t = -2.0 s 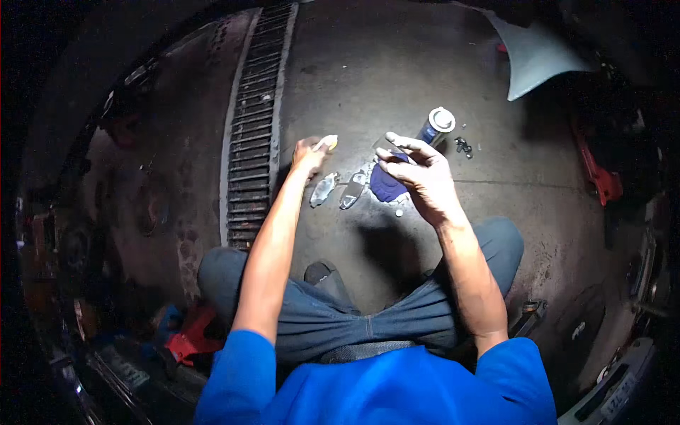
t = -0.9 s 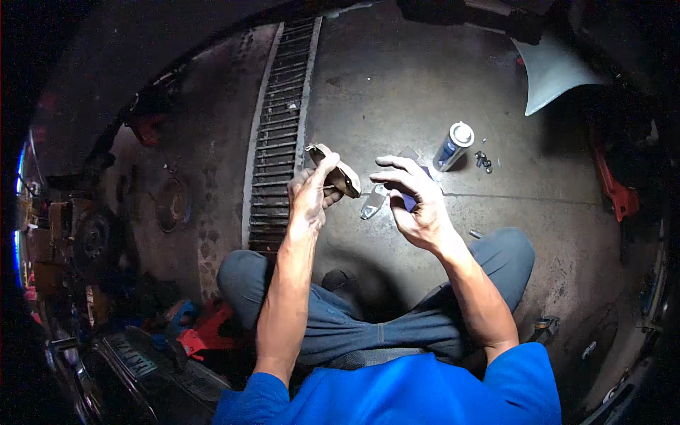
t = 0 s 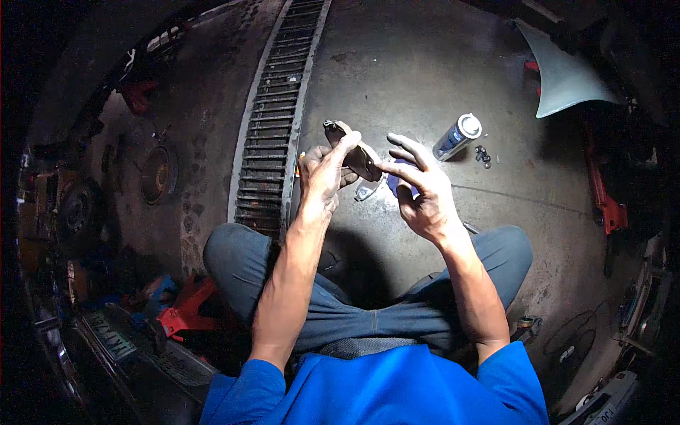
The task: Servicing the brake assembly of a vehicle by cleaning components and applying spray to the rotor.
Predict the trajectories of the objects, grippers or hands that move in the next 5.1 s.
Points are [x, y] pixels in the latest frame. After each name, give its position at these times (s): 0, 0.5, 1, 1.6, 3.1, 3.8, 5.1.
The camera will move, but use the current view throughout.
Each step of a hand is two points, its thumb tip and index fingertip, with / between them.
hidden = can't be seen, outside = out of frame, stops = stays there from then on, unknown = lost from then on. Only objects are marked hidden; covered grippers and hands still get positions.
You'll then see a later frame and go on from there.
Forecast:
brake pad: [354, 151] [351, 151] [348, 148] [332, 143] [338, 145] [335, 145] [370, 133]
left hand: [354, 134]/[345, 150] [352, 135]/[341, 148] [351, 132]/[341, 146] [318, 129]/[331, 132] [320, 131]/[332, 132] [314, 132]/[325, 133] [360, 140]/[358, 122]
right hand: [406, 186]/[380, 164] [411, 186]/[388, 169] [403, 186]/[382, 158] [397, 179]/[385, 153] [387, 192]/[372, 148] [379, 189]/[375, 151] [412, 174]/[402, 134]

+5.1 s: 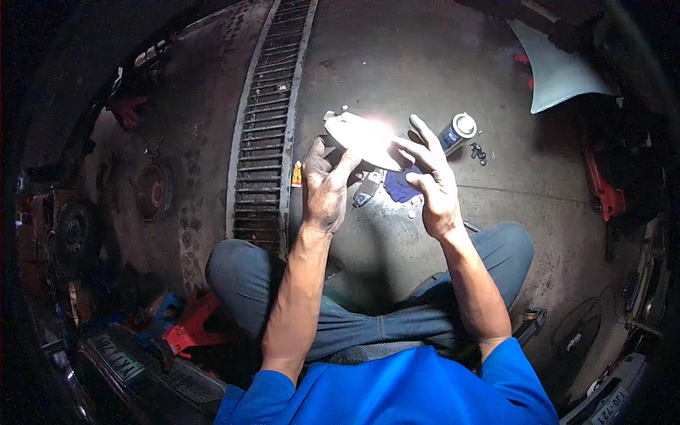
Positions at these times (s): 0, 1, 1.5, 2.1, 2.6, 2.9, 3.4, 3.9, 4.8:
brake pad: [364, 140] [357, 145] [369, 151] [364, 149] [364, 152] [369, 154] [371, 153] [372, 152] [299, 167]
purple rag: [402, 184] [402, 184] [402, 184] [402, 184] [402, 184] [402, 184] [402, 184] [402, 184] [370, 166]
left hand: [355, 148]/[352, 130] [374, 158]/[359, 137] [389, 179]/[366, 136] [388, 177]/[365, 135] [385, 181]/[363, 139] [387, 183]/[371, 137] [384, 179]/[369, 138] [374, 171]/[366, 138] [294, 163]/[287, 171]
right hand: [410, 180]/[397, 139] [407, 187]/[390, 148] [420, 180]/[391, 139] [408, 185]/[380, 145] [404, 190]/[382, 157] [397, 183]/[381, 142] [399, 191]/[382, 157] [414, 189]/[400, 159] [375, 179]/[378, 171]

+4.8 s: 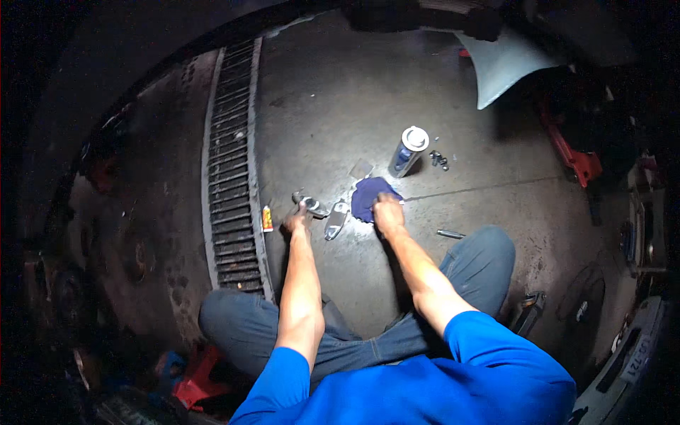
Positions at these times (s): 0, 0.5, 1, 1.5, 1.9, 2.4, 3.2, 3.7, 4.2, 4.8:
brake pad: [310, 204] [321, 203] [333, 203] [346, 202] stops
brake pad: [337, 219] [337, 219] [337, 219] [337, 219] [356, 201] [289, 156] hidden hidden hidden hidden
purple rag: [373, 198] [360, 178] [356, 175] [364, 150] stops
blue and black aerosol can: [408, 152] [408, 152] [408, 152] [408, 152] [464, 130] [625, 158] hidden hidden hidden hidden
left hand: [306, 202]/[300, 210] [348, 167]/[363, 166] [335, 169]/[349, 164] [329, 162]/[322, 176] [381, 195]/[359, 187] [325, 153]/[314, 132] unknown
right hand: [379, 209]/[381, 202] [364, 199]/[363, 187] [355, 190]/[352, 191] [422, 176]/[461, 178] [427, 168]/[451, 164] [509, 189]/[520, 164] [634, 181]/[639, 165] [616, 175]/[623, 153] [600, 144]/[605, 125] [601, 163]/[605, 144]

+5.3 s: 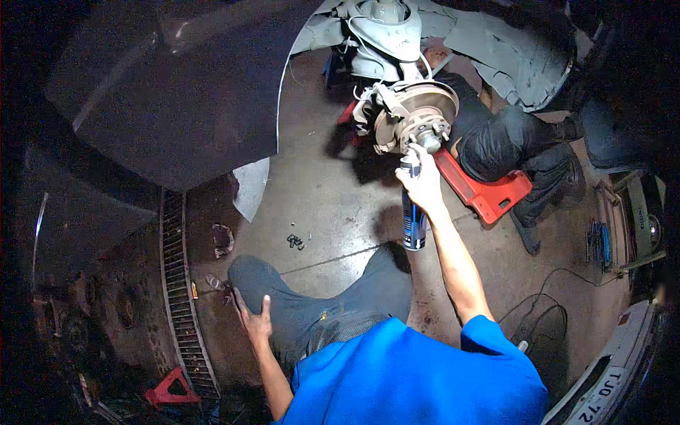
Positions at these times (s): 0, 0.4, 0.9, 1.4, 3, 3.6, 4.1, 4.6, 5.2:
blue and black aerosol can: [413, 204] [411, 205] [408, 206] [407, 206] [405, 212] [384, 173] [381, 193] [379, 171] [377, 172]
left hand: [267, 298]/[234, 287] [268, 293]/[237, 281] [271, 285]/[242, 274] [273, 279]/[246, 267] [276, 276]/[250, 265] stops

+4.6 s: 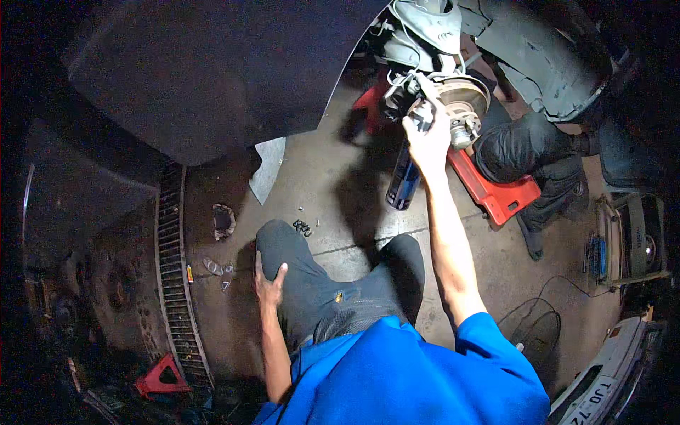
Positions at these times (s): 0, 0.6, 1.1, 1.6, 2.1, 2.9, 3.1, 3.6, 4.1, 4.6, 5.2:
blue and black aerosol can: [409, 161] [406, 163] [402, 177] [409, 187] [456, 159] [468, 145] [419, 203] [368, 182] [366, 185] [372, 135] [360, 126]
left hand: [286, 266]/[257, 250] [286, 265]/[257, 250] [286, 266]/[257, 250] [290, 267]/[260, 251] [296, 272]/[266, 256] [291, 271]/[264, 257] [286, 272]/[259, 258] [309, 263]/[286, 233] [375, 156]/[363, 122] [394, 106]/[394, 86] [387, 97]/[391, 77]
right hand: [405, 121]/[428, 101] [405, 123]/[427, 104] [396, 140]/[417, 118] [401, 152]/[419, 126] [414, 113]/[422, 75] [421, 98]/[431, 60] [391, 165]/[399, 127] [370, 150]/[398, 130] [395, 199]/[408, 171] [405, 255]/[415, 242] [403, 255]/[412, 240]

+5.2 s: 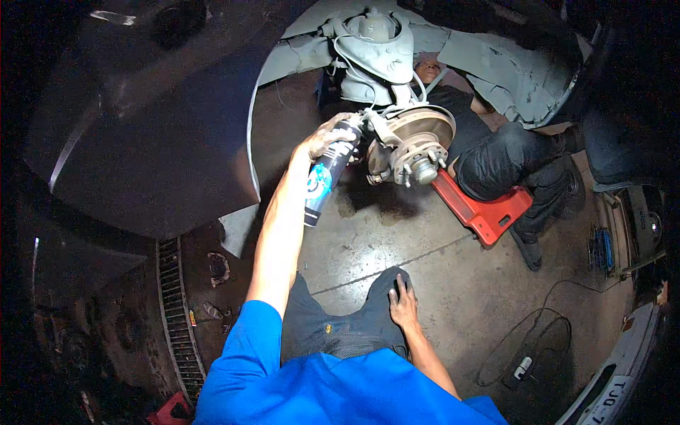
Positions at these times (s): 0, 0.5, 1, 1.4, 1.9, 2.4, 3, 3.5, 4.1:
blue and black aerosol can: [328, 173] [334, 173] [333, 181] [342, 208] [387, 258] [434, 208] [445, 195] [437, 228] [401, 234]
left hand: [350, 140]/[354, 117] [353, 139]/[358, 118] [355, 147]/[353, 122] [365, 181]/[352, 153] [379, 260]/[359, 221] [288, 297]/[263, 279] unknown
right hand: [390, 290]/[400, 274] [391, 290]/[400, 275] [390, 290]/[399, 274] [391, 291]/[401, 275] [378, 247]/[411, 218] [427, 180]/[452, 148] [446, 166]/[467, 144] [456, 198]/[465, 183] [389, 210]/[403, 182]

